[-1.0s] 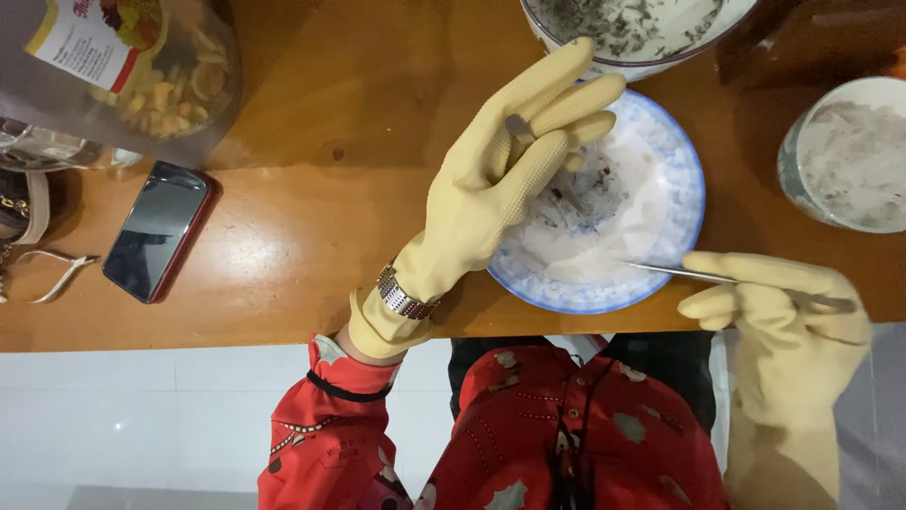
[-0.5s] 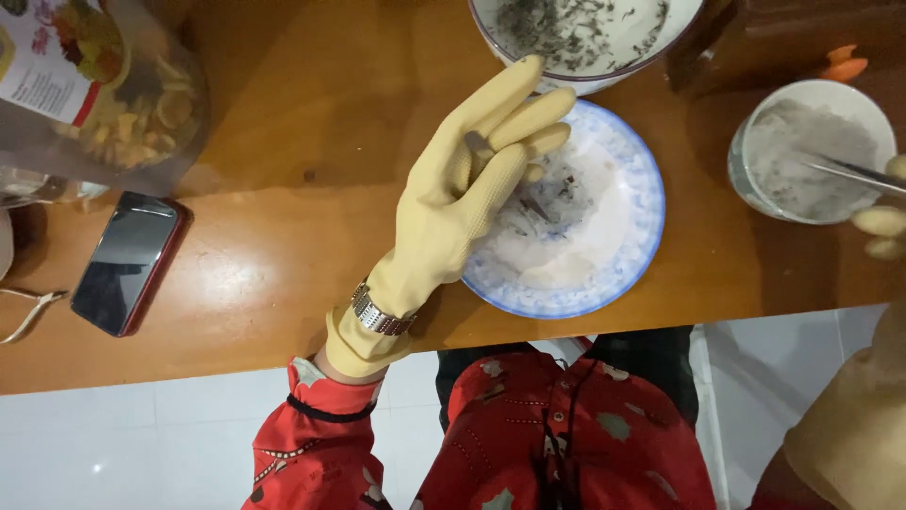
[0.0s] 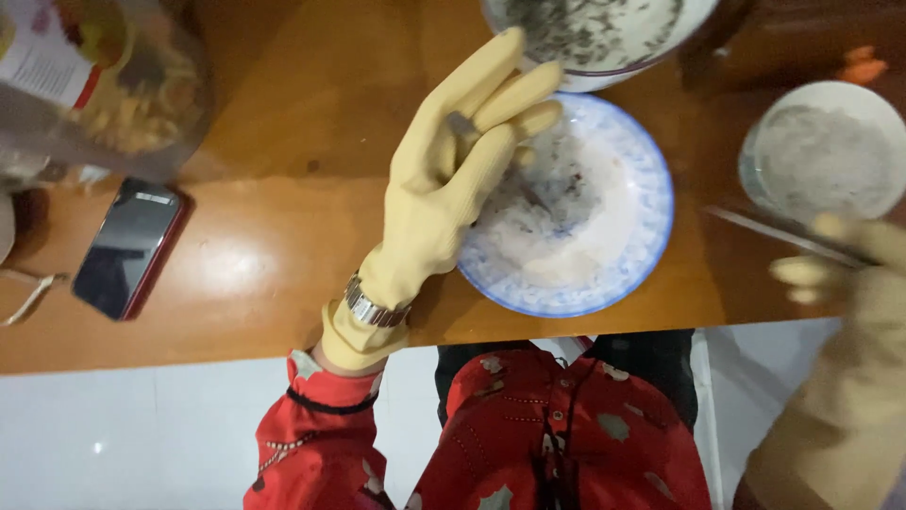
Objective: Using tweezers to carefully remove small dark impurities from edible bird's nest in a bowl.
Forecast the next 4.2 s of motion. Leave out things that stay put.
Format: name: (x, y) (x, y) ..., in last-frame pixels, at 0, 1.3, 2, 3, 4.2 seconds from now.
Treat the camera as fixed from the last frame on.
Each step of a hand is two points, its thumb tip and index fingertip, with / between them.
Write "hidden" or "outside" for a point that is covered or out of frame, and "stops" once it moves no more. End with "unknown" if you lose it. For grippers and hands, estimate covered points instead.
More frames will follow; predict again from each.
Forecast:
metal tweezers: (793, 238) (679, 248) (699, 271) (701, 259) (704, 264)
pointed metal tweezers: (498, 160) (498, 170) (522, 189) (519, 190) (510, 181)
left hand: (504, 131)/(505, 44) (511, 139)/(517, 62) (529, 157)/(542, 82) (525, 160)/(538, 81) (517, 151)/(524, 73)
right hand: (875, 279)/(818, 218) (676, 245)/(651, 224) (692, 259)/(669, 244) (705, 266)/(676, 231) (719, 273)/(695, 233)

